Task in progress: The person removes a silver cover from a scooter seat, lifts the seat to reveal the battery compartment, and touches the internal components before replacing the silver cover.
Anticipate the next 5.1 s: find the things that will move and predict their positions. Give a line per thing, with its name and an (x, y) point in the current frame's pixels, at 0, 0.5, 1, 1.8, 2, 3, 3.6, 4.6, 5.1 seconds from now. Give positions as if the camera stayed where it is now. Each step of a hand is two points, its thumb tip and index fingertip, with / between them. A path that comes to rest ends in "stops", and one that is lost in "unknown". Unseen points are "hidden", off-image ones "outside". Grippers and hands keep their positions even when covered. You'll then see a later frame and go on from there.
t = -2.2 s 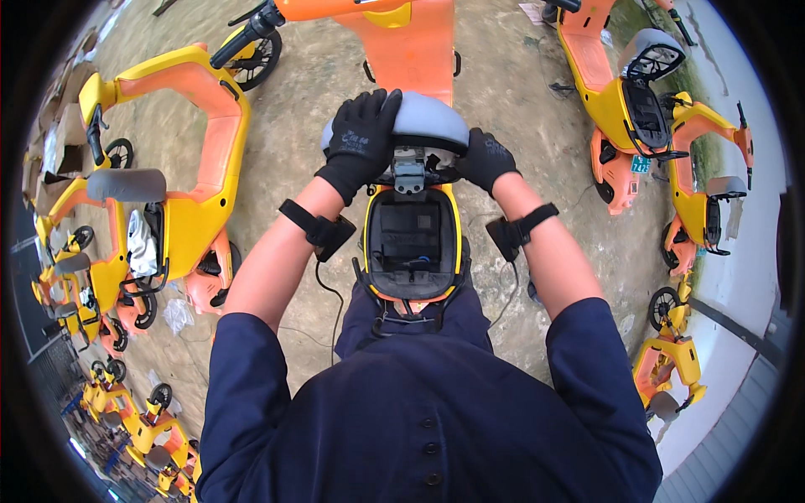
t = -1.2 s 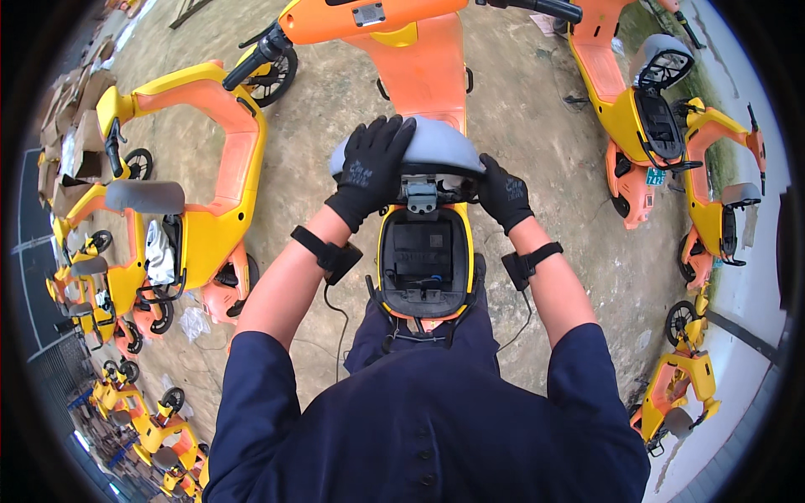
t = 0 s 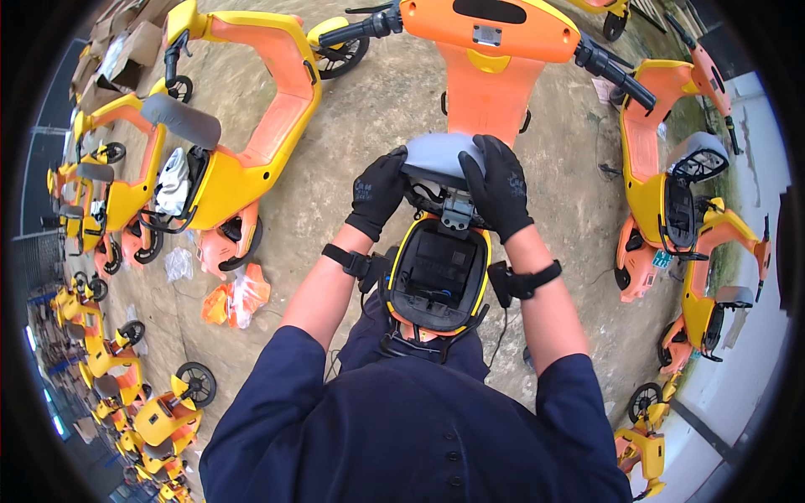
left hand: (399, 174)/(406, 150) (406, 163)/(398, 152) (403, 174)/(393, 172) (421, 237)/(411, 237) (449, 288)/(449, 279) (438, 297)/(438, 282) (399, 172)/(395, 161) (375, 191)/(378, 186) (392, 205)/(392, 199)
right hand: (467, 162)/(482, 145) (467, 143)/(478, 135) (464, 144)/(475, 137) (474, 141)/(485, 131) (467, 140)/(480, 130) (463, 133)/(477, 129) (465, 150)/(478, 140) (454, 172)/(468, 153) (462, 156)/(476, 142)

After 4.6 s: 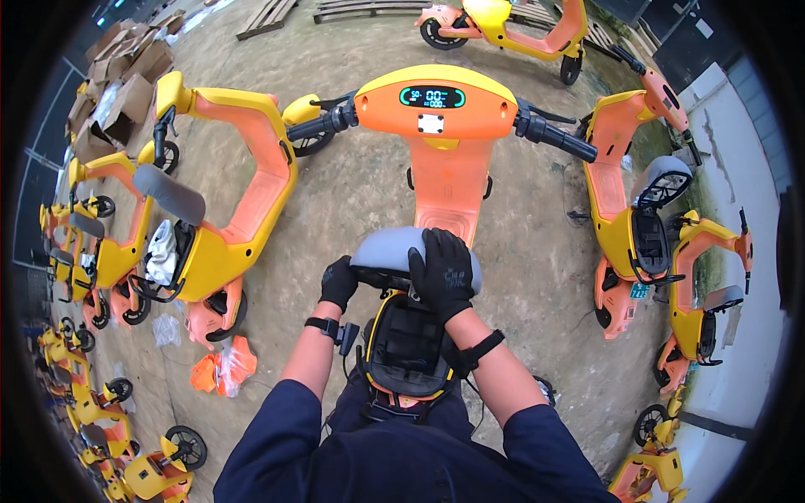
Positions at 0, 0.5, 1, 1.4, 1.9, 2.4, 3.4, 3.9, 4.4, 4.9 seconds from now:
scooter seat with gray and silver cover: (405, 255) (411, 243) (416, 239) (418, 239) (412, 230) (410, 245) (429, 241) (428, 246) (413, 322) (412, 344)
left hand: (350, 270)/(353, 265) (366, 283)/(366, 277) (373, 290)/(367, 290) (376, 248)/(369, 244) (377, 250)/(369, 238) (360, 267)/(355, 265) (428, 259)/(434, 216) (427, 232)/(432, 219) (370, 270)/(380, 280) (380, 326)/(374, 313)
right hand: (415, 253)/(428, 234) (423, 237)/(436, 222) (411, 231)/(426, 216) (425, 251)/(417, 227) (429, 248)/(421, 227) (425, 258)/(415, 241) (444, 248)/(453, 222) (454, 239)/(460, 225) (478, 308)/(463, 312) (428, 333)/(450, 303)

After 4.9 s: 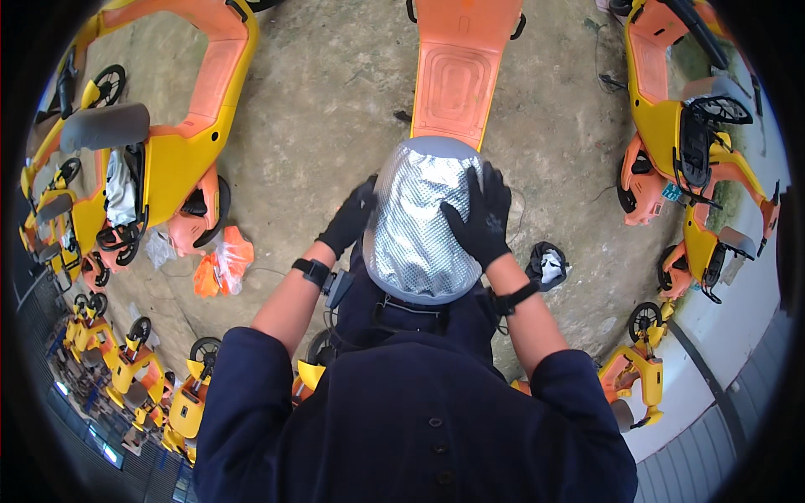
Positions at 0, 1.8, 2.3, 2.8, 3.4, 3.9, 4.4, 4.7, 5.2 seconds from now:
scooter seat with gray and silver cover: (425, 220) (440, 134) (446, 89) (434, 91) (437, 102) (439, 94) (438, 97) (437, 99) (445, 98)
left hand: (381, 198)/(372, 179) (356, 153)/(369, 141) (393, 116)/(404, 127) (413, 156)/(405, 151) (442, 165)/(440, 159) (433, 147)/(431, 141) (433, 167)/(437, 171) (427, 153)/(424, 167) (430, 174)/(442, 167)
right hand: (445, 208)/(475, 169) (535, 157)/(495, 152) (515, 155)/(500, 151) (477, 167)/(478, 155) (378, 202)/(380, 187) (485, 187)/(484, 193) (441, 158)/(441, 143) (460, 187)/(456, 180) (468, 170)/(456, 165)

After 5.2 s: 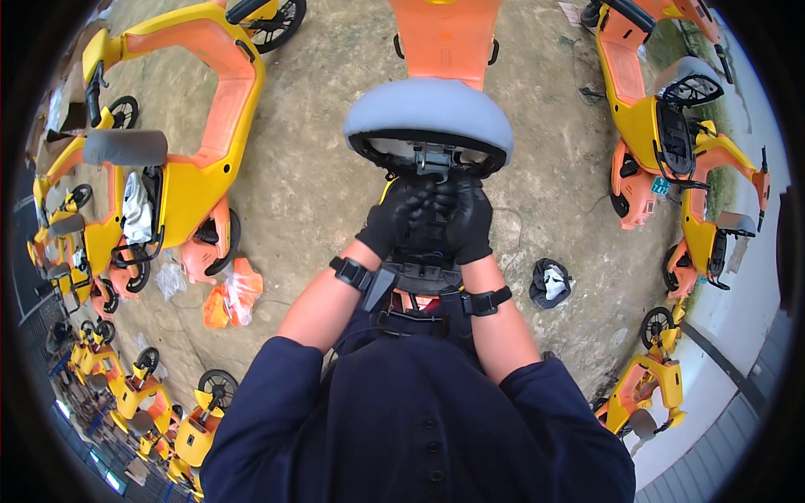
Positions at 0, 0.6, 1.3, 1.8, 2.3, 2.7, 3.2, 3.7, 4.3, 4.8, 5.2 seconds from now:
left hand: (421, 189)/(431, 183) (392, 187)/(401, 176) (430, 185)/(426, 173) (408, 162)/(410, 176) (410, 188)/(415, 178) (370, 171)/(377, 169) (446, 179)/(446, 174) (439, 174)/(438, 169) (430, 191)/(435, 177) (428, 170)/(428, 188) (421, 161)/(413, 190)
right hand: (453, 181)/(443, 179) (523, 193)/(512, 188) (401, 212)/(394, 213) (417, 188)/(417, 180) (484, 177)/(478, 167) (531, 170)/(524, 167) (518, 170)/(514, 168) (445, 182)/(441, 179) (441, 176)/(442, 161) (437, 187)/(428, 185) (430, 194)/(427, 184)

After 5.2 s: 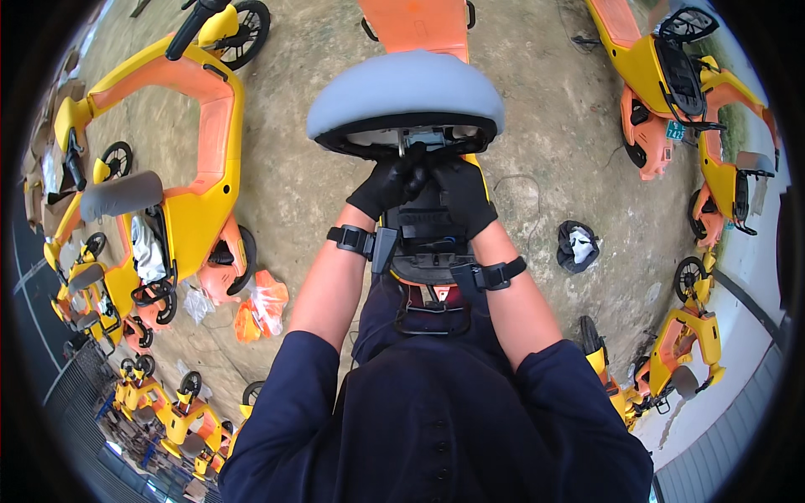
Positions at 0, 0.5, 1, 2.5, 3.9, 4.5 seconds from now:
left hand: (414, 146)/(411, 179) (419, 175)/(426, 155) (431, 166)/(438, 159) (387, 173)/(389, 168) (424, 173)/(426, 157) (433, 191)/(429, 165)
right hand: (429, 180)/(425, 170) (431, 177)/(423, 169) (460, 155)/(460, 155) (458, 167)/(452, 156) (431, 192)/(431, 178) (405, 176)/(406, 157)

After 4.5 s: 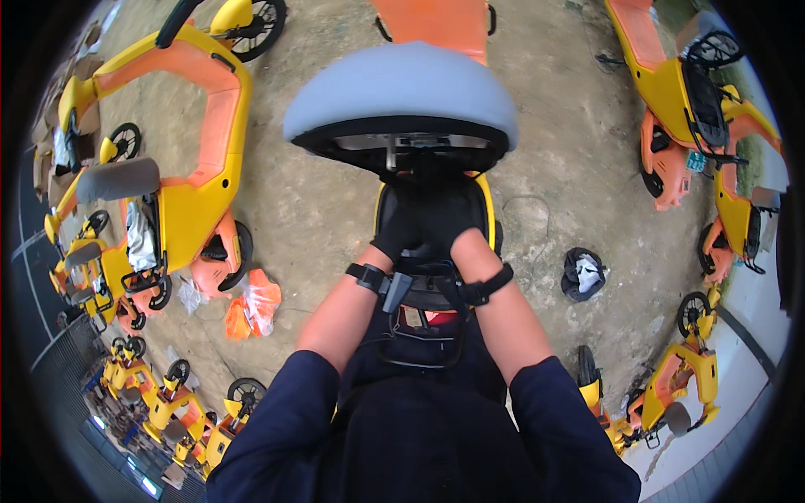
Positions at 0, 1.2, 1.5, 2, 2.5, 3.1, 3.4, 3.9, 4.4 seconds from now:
scooter seat with gray and silver cover: (401, 103) (416, 107) stops
left hand: (442, 208)/(441, 180) (415, 198)/(421, 201) (425, 211)/(434, 192) (412, 206)/(416, 196) (408, 219)/(417, 206) (406, 197)/(406, 219) (401, 196)/(400, 220) (416, 207)/(414, 230) (405, 201)/(410, 225)
right hand: (412, 189)/(416, 168) (458, 190)/(458, 182) (448, 208)/(440, 193) (480, 206)/(479, 199) (494, 236)/(489, 238) (434, 207)/(433, 196) (429, 214)/(425, 204) (425, 214)/(416, 208) (421, 211)/(411, 208)

